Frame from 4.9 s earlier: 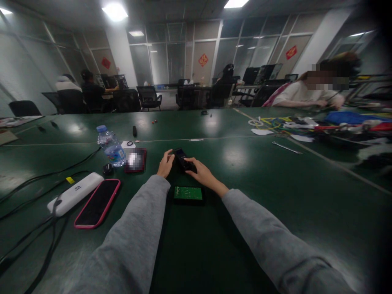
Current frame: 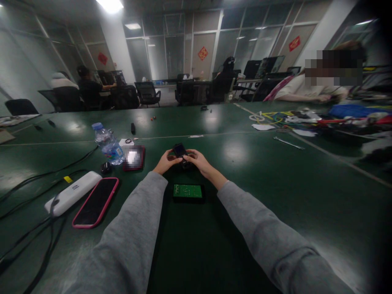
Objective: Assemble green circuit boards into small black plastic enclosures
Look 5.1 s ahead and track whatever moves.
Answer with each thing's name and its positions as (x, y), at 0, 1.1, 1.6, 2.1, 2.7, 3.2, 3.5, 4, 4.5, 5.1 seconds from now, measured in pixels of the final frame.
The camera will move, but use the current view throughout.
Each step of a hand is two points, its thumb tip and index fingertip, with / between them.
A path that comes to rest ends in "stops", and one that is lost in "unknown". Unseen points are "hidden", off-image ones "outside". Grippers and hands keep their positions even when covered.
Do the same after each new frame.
left hand: (181, 160)/(176, 150) (180, 158)/(175, 150) (180, 159)/(175, 150) (179, 157)/(175, 148) (178, 156)/(175, 148) (177, 157)/(175, 149) (176, 157)/(175, 149) (175, 153)/(176, 149) stops
right hand: (185, 157)/(186, 151) (184, 156)/(184, 151) (184, 157)/(184, 151) (185, 155)/(188, 147) (185, 160)/(186, 149) (183, 165)/(179, 153) (184, 159)/(183, 151) (191, 152)/(190, 151) (179, 165)/(184, 151) (184, 164)/(183, 152)

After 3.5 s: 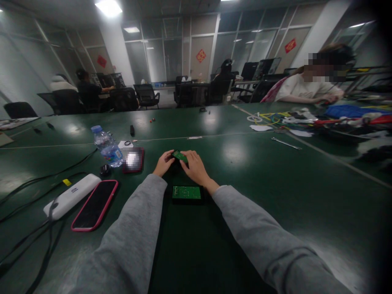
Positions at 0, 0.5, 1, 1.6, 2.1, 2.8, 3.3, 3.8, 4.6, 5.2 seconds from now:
small black plastic enclosure: (179, 161) (180, 162) (180, 162) (181, 164) (180, 163) (182, 161) (183, 155) (190, 153) (198, 152) (196, 151)
green circuit board: (179, 156) (181, 157) (181, 157) (181, 159) (179, 158) (176, 156) (170, 155) (165, 155) (169, 156) (169, 156)
left hand: (175, 159)/(174, 151) (174, 155)/(175, 151) (174, 155)/(175, 152) (173, 155)/(173, 153) (172, 155)/(172, 156) (169, 152)/(168, 151) (162, 150)/(161, 149) (155, 149)/(155, 150) (161, 150)/(160, 151) (162, 150)/(161, 150)
right hand: (183, 161)/(182, 153) (190, 154)/(189, 153) (178, 167)/(183, 153) (183, 166)/(182, 154) (183, 167)/(180, 154) (183, 165)/(182, 153) (186, 162)/(186, 152) (190, 159)/(195, 151) (198, 158)/(205, 152) (197, 153)/(200, 145)

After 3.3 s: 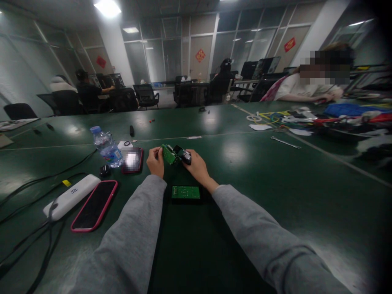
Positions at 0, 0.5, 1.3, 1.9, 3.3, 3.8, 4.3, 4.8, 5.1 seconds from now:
small black plastic enclosure: (183, 155) (189, 153) (198, 152) (196, 151) (191, 152) (198, 149) (203, 153) stops
left hand: (161, 150)/(160, 149) (155, 150)/(154, 150) (160, 150)/(160, 151) (161, 150)/(161, 151) (161, 150)/(161, 151) (166, 151)/(165, 151) (164, 152)/(163, 152) (167, 153)/(166, 153) (168, 153)/(171, 152)
right hand: (186, 162)/(186, 152) (190, 159)/(194, 151) (198, 158)/(205, 152) (197, 153)/(200, 145) (192, 155)/(196, 148) (199, 156)/(195, 149) (187, 157)/(183, 155) (176, 168)/(174, 158) (176, 170)/(174, 160)

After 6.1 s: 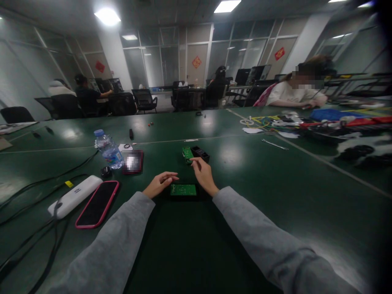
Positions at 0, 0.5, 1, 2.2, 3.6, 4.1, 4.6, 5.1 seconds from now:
small black plastic enclosure: (184, 197) (177, 185) (174, 181) (167, 177) (163, 158) (161, 158) (162, 155) (162, 155)
green circuit board: (183, 189) (177, 180) hidden (172, 175) (174, 158) stops
left hand: (173, 179)/(178, 174) (174, 190)/(171, 175) (169, 173)/(165, 167) (165, 164)/(173, 167) (161, 153)/(161, 152) (158, 152)/(158, 150) (176, 170)/(178, 162) (175, 169)/(178, 162)
right hand: (195, 161)/(191, 160) (180, 186)/(178, 175) (174, 190)/(173, 173) (176, 165)/(175, 166) (174, 149)/(174, 150) (189, 147)/(185, 145) (187, 165)/(184, 156) (188, 163)/(184, 155)

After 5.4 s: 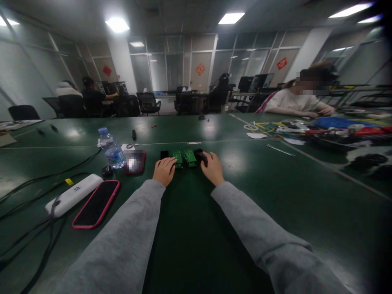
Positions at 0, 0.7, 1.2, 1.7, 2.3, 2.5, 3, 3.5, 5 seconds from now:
left hand: (175, 167)/(179, 161) (170, 164)/(172, 160) (176, 169)/(173, 160) (175, 168)/(174, 159) (174, 169)/(173, 158) (174, 169)/(173, 158) (175, 167)/(168, 154) (168, 161)/(159, 155) (157, 156)/(155, 155)
right hand: (203, 161)/(203, 152) (203, 161)/(207, 152) (200, 159)/(200, 152) (194, 164)/(192, 158) (194, 166)/(192, 157) (193, 166)/(191, 157) (193, 166)/(191, 157) (204, 157)/(204, 150) (209, 156)/(212, 151)

